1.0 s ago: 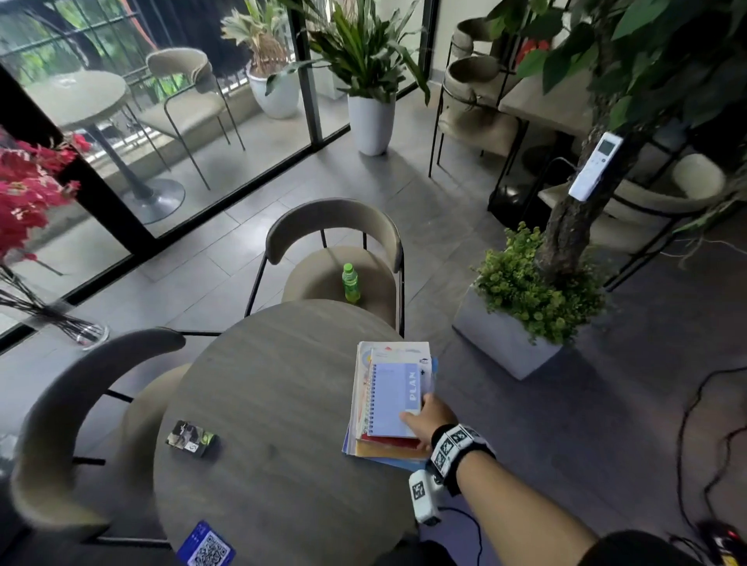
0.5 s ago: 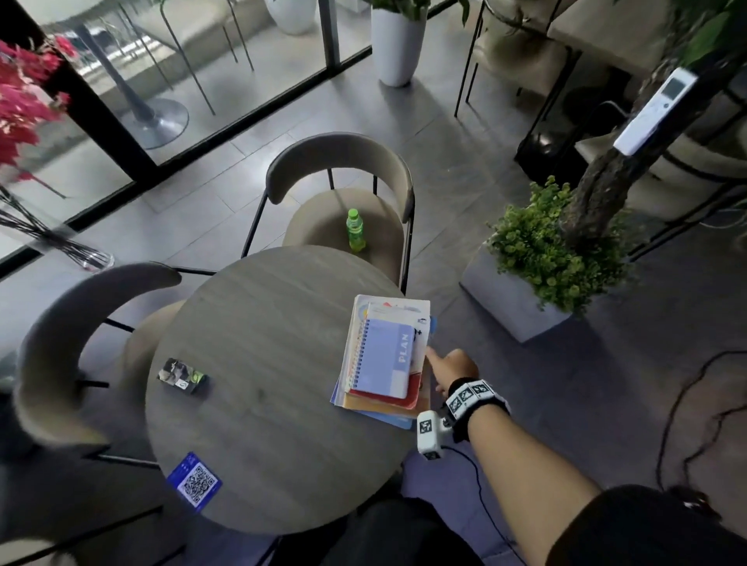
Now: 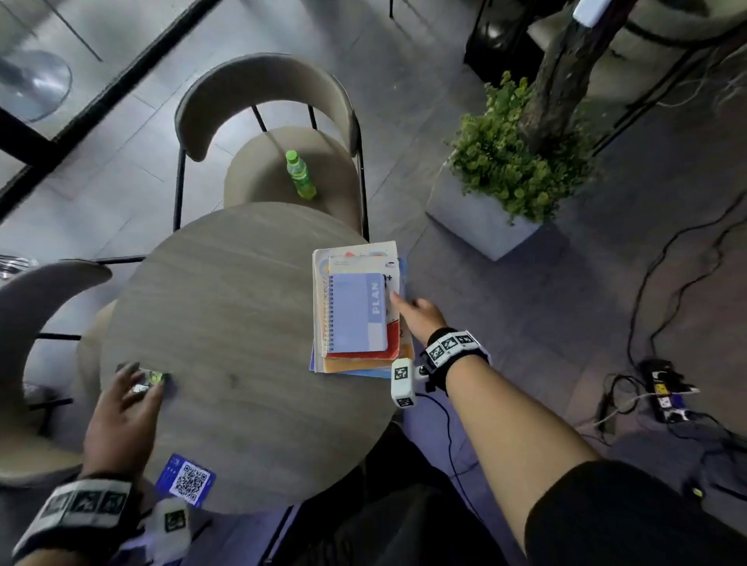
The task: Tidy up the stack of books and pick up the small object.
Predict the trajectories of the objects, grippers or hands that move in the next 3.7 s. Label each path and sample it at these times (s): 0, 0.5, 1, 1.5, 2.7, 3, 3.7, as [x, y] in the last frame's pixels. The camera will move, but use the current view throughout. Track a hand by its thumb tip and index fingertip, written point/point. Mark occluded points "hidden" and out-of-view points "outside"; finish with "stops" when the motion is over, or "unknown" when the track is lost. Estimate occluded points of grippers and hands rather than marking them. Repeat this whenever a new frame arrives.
lavender spiral PLAN notebook: [357, 313] [356, 313] [342, 319] [268, 334] [227, 292] [238, 301] [272, 335]
stack of books: [358, 307] [356, 303] [341, 308] [274, 313] [222, 249] [230, 260] [263, 309]
left hand: [162, 386]/[143, 365] [346, 323]/[329, 306] [339, 330]/[318, 320] [263, 349]/[244, 329] [229, 300]/[187, 285] [228, 303]/[207, 300] [259, 336]/[248, 348]
right hand: [388, 290]/[406, 306] [373, 312]/[392, 301] [354, 324]/[387, 291] [281, 326]/[325, 289] [238, 293]/[254, 258] [243, 290]/[263, 264] [272, 323]/[289, 309]

